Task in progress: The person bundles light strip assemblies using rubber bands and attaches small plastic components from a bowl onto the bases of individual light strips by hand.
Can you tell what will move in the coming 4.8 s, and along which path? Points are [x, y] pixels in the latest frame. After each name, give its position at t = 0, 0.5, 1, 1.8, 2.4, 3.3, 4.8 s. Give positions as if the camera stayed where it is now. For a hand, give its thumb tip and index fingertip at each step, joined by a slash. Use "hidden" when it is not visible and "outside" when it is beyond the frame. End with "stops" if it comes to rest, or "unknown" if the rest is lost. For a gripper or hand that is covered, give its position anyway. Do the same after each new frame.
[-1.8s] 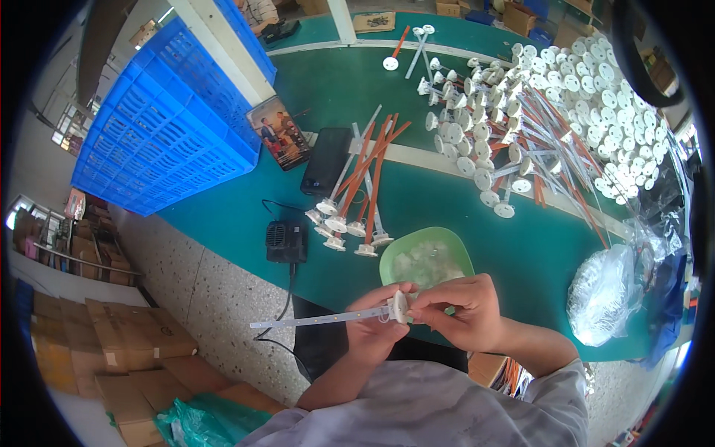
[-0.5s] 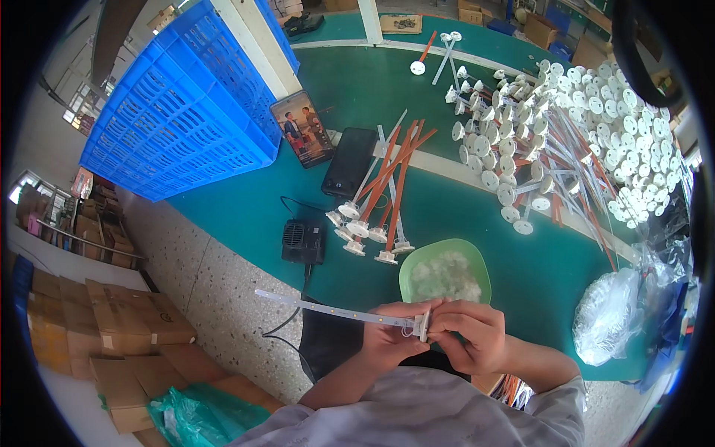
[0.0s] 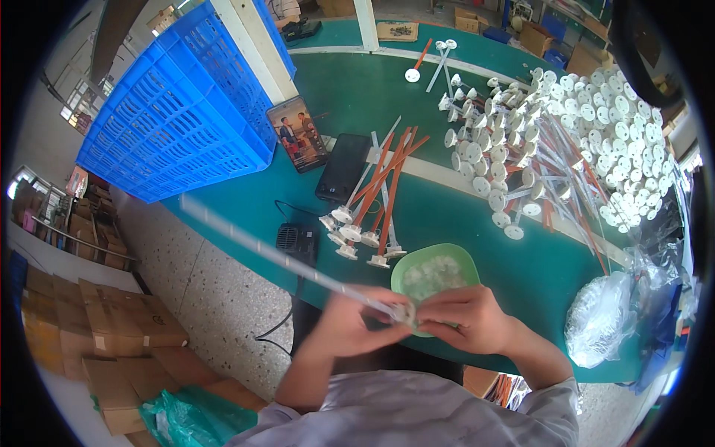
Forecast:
white LED strip with round base: [311, 274] [363, 176] [378, 176] stops
white LED strip with round base: hidden hidden hidden [569, 188] [474, 285] [348, 337] [330, 295]
left hand: [404, 328]/[405, 304] [357, 224]/[338, 207] [388, 307]/[368, 307] [424, 329]/[408, 330] [405, 341]/[431, 329] [433, 353]/[436, 317] [411, 295]/[402, 264]
right hand: [431, 327]/[427, 322] [513, 219]/[518, 219] [548, 207]/[563, 197] [553, 204]/[555, 198] [450, 329]/[440, 330] [447, 313]/[438, 301] [455, 307]/[448, 305]

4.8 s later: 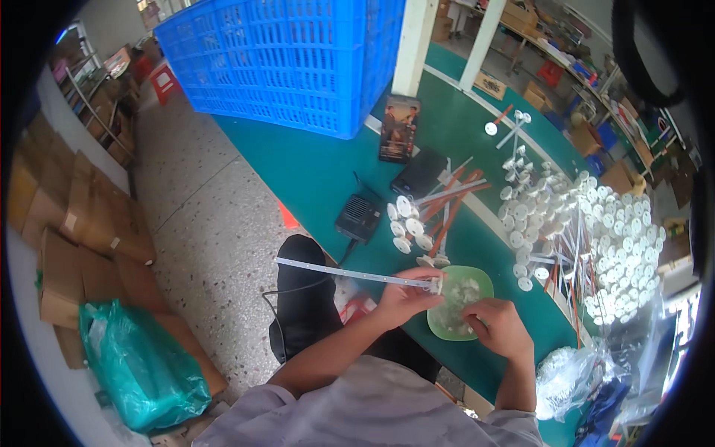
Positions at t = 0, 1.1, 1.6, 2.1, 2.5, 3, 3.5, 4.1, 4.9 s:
white LED strip with round base: [363, 275] [358, 283] [356, 295] [361, 300] [355, 303] [349, 316] [349, 307] [410, 259] [459, 218]
small translucent plastic component: hidden [464, 302] [438, 301] [433, 314] [425, 328] hidden hidden hidden hidden
left hand: [435, 300]/[438, 271] [428, 312]/[434, 281] [418, 325]/[421, 285] [411, 337]/[411, 291] [414, 350]/[419, 305] [418, 354]/[419, 308] [422, 348]/[430, 308] [413, 362]/[447, 319] [412, 272]/[413, 275]
right hand: [470, 320]/[467, 315] [472, 307]/[469, 303] [446, 308]/[447, 301] [440, 318]/[442, 314] [437, 333]/[435, 328] [439, 332]/[444, 323] [441, 336]/[443, 320] [435, 347]/[430, 336] [436, 249]/[439, 233]

